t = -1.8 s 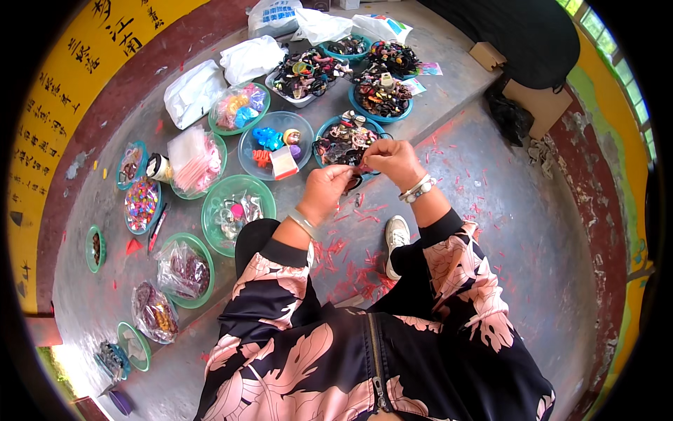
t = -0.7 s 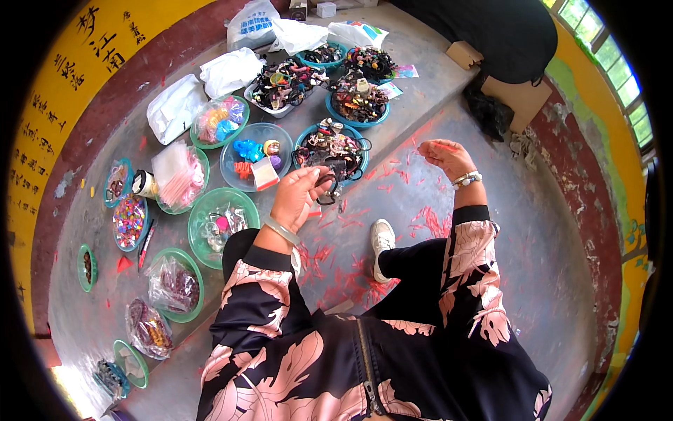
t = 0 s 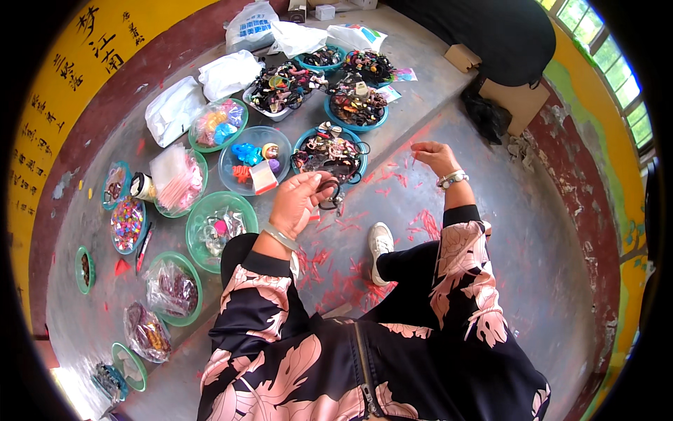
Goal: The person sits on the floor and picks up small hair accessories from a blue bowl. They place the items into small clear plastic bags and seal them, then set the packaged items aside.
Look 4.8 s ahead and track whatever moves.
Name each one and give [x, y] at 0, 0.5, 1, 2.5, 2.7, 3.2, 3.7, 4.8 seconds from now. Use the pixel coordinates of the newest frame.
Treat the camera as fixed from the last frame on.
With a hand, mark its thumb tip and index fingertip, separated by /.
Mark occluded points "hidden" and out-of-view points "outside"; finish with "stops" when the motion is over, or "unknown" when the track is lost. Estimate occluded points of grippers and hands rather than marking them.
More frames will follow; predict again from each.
right hand: [415, 155]/[413, 150] [416, 155]/[416, 141] [363, 174]/[357, 160] [347, 179]/[338, 169] [347, 178]/[339, 169] [352, 181]/[341, 176] [350, 182]/[339, 180] [343, 174]/[343, 173]

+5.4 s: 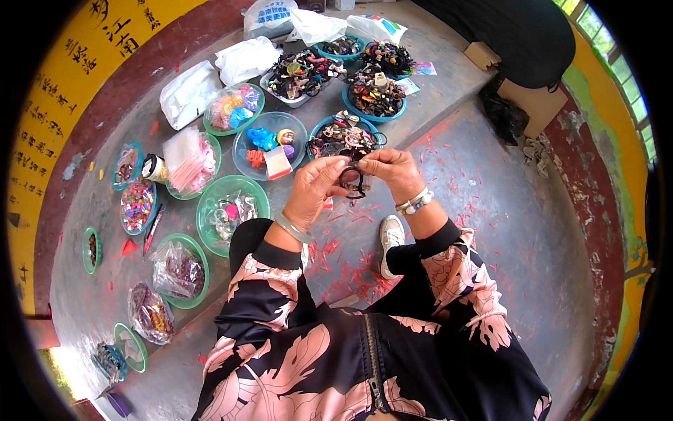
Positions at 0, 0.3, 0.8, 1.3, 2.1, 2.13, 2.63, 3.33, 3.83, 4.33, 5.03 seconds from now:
black hair tie in small clear bag: [352, 180] [355, 194] [347, 216] [336, 216] [229, 232] [229, 232] [246, 219] stops
stack of clear bags with red strips: [278, 162] [278, 162] [278, 162] [278, 162] [278, 162] [278, 162] [278, 162] [278, 162] [278, 162] [276, 159] [324, 150]
left hand: [340, 162]/[350, 162] [347, 185]/[348, 180] [335, 203]/[340, 198] [321, 207]/[327, 202] [216, 225]/[220, 224] [219, 223]/[222, 222] [232, 209]/[233, 207] [261, 181]/[261, 187] [268, 163]/[262, 166] [268, 163]/[267, 159] [312, 148]/[317, 139]
right hand: [363, 162]/[361, 161] [357, 177]/[355, 176] [351, 189]/[348, 190] [346, 186]/[344, 184] [340, 168]/[339, 173] [338, 169]/[338, 174] [330, 177]/[330, 182] [332, 174]/[333, 179] [333, 176]/[333, 182] [329, 178]/[330, 184] [344, 155]/[347, 156]

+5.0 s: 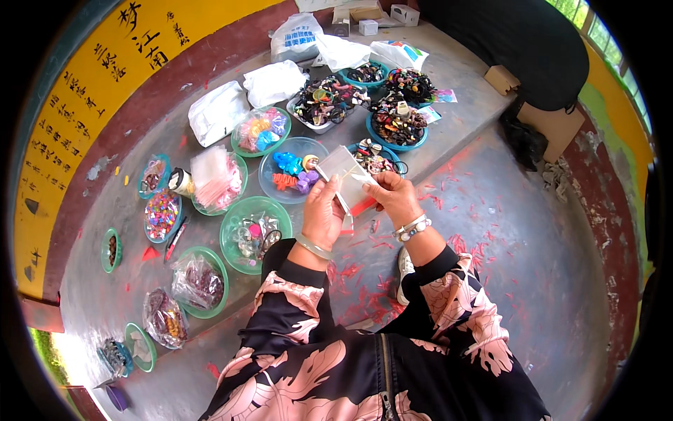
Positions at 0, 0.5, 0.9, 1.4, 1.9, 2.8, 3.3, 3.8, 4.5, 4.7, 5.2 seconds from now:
stack of clear bags with red strips: [347, 180] [345, 177] [346, 177] [343, 179] [339, 187] [291, 165] [301, 184] [294, 180] stops
single clear bag with red strip: hidden hidden hidden hidden [350, 193] [361, 187] [358, 181] [365, 193] [349, 181] [351, 182] [355, 182]
left hand: [336, 176]/[342, 168] [330, 174]/[339, 167] [332, 174]/[341, 168] [326, 175]/[335, 169] [326, 174]/[339, 169] [277, 155]/[281, 157] [283, 164]/[281, 167] [363, 210]/[361, 183] [341, 185]/[344, 185] [344, 187]/[347, 187] [348, 189]/[352, 191]
right hand: [366, 184]/[369, 185] [368, 182]/[374, 183] [373, 179]/[376, 184] [374, 185]/[376, 187] [368, 189]/[367, 190] [374, 184]/[373, 187] [375, 179]/[374, 183] [376, 199]/[378, 200] [365, 193]/[366, 194] stops

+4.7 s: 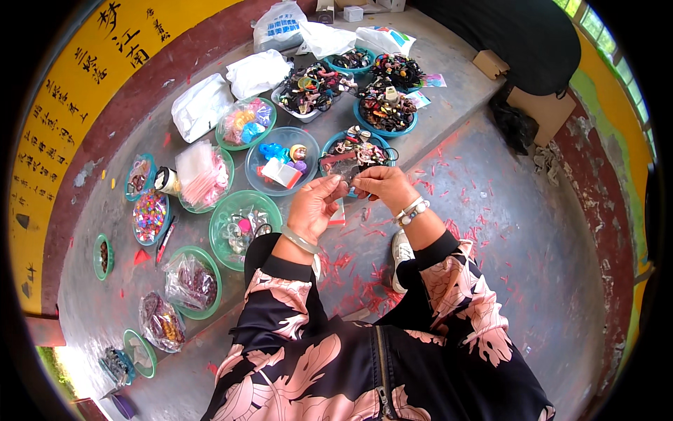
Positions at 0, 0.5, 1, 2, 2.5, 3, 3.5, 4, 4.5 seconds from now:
single clear bag with red strip: [341, 172] [344, 172] [345, 173] [342, 173] [346, 175] [347, 179] [350, 197] [355, 191] [355, 191]
left hand: [333, 178]/[336, 177] [338, 180]/[342, 181] [340, 182]/[344, 180] [342, 182]/[345, 181] [345, 185]/[348, 186] [351, 190]/[351, 188] [355, 198]/[360, 196] [357, 202]/[361, 195] [359, 205]/[364, 190]
right hand: [356, 181]/[355, 183] [358, 182]/[357, 183] [357, 185]/[359, 186] [357, 185]/[358, 176] [370, 170]/[372, 158] [362, 188]/[358, 182] [362, 193]/[360, 189] [361, 200]/[354, 193] [358, 201]/[357, 201]

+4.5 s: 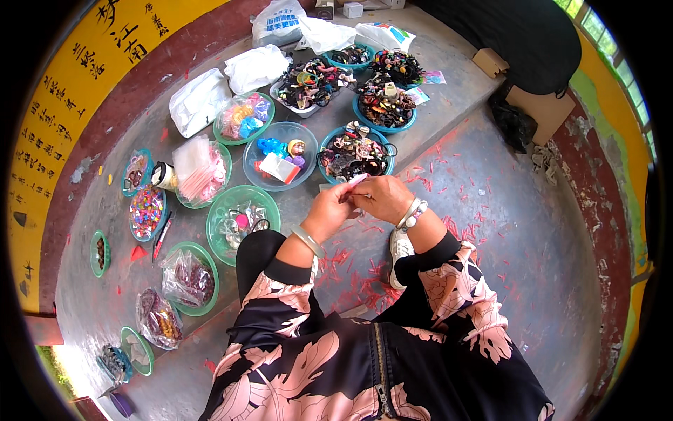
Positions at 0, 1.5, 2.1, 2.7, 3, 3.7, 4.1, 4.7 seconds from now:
single clear bag with red strip: [353, 186] [347, 179] [347, 186] [348, 189] [349, 192] [346, 193] [290, 155] [284, 155]
left hand: [358, 200]/[363, 186] [346, 181]/[350, 174] [347, 186]/[350, 180] [343, 191]/[352, 186] [348, 195]/[354, 191] [350, 203]/[354, 198] [295, 157]/[299, 155] [283, 150]/[286, 149]
right hand: [357, 197]/[355, 196] [365, 172]/[367, 167] [359, 182]/[360, 179] [365, 181]/[364, 178] [368, 187]/[365, 185] [369, 190]/[364, 189] [384, 155]/[381, 150] [355, 182]/[354, 181]

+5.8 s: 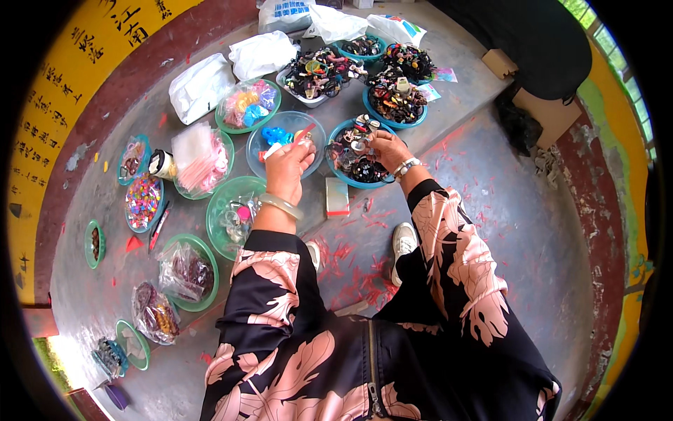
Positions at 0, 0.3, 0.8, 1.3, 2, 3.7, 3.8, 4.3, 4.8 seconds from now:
single clear bag with red strip: [301, 140] [309, 139] [313, 142] [319, 144] [345, 158] [358, 166] [358, 166] [356, 168] [350, 163]
dark hair tie with pale ornament: [361, 142] [360, 135] [358, 140] [387, 139] [363, 158] [357, 171] [356, 172] stops
left hand: [305, 142]/[309, 141] [312, 139]/[318, 140] [315, 141]/[319, 142] [320, 145]/[325, 143] [345, 156]/[350, 153] [352, 159]/[359, 162] [351, 159]/[358, 163] [355, 158]/[362, 162] [346, 153]/[358, 157]
right hand: [368, 138]/[370, 139] [369, 133]/[364, 126] [370, 138]/[363, 137] [395, 129]/[390, 133] [360, 154]/[354, 149] [370, 165]/[365, 148] [370, 164]/[366, 149] [366, 163]/[366, 157] [369, 159]/[358, 147]

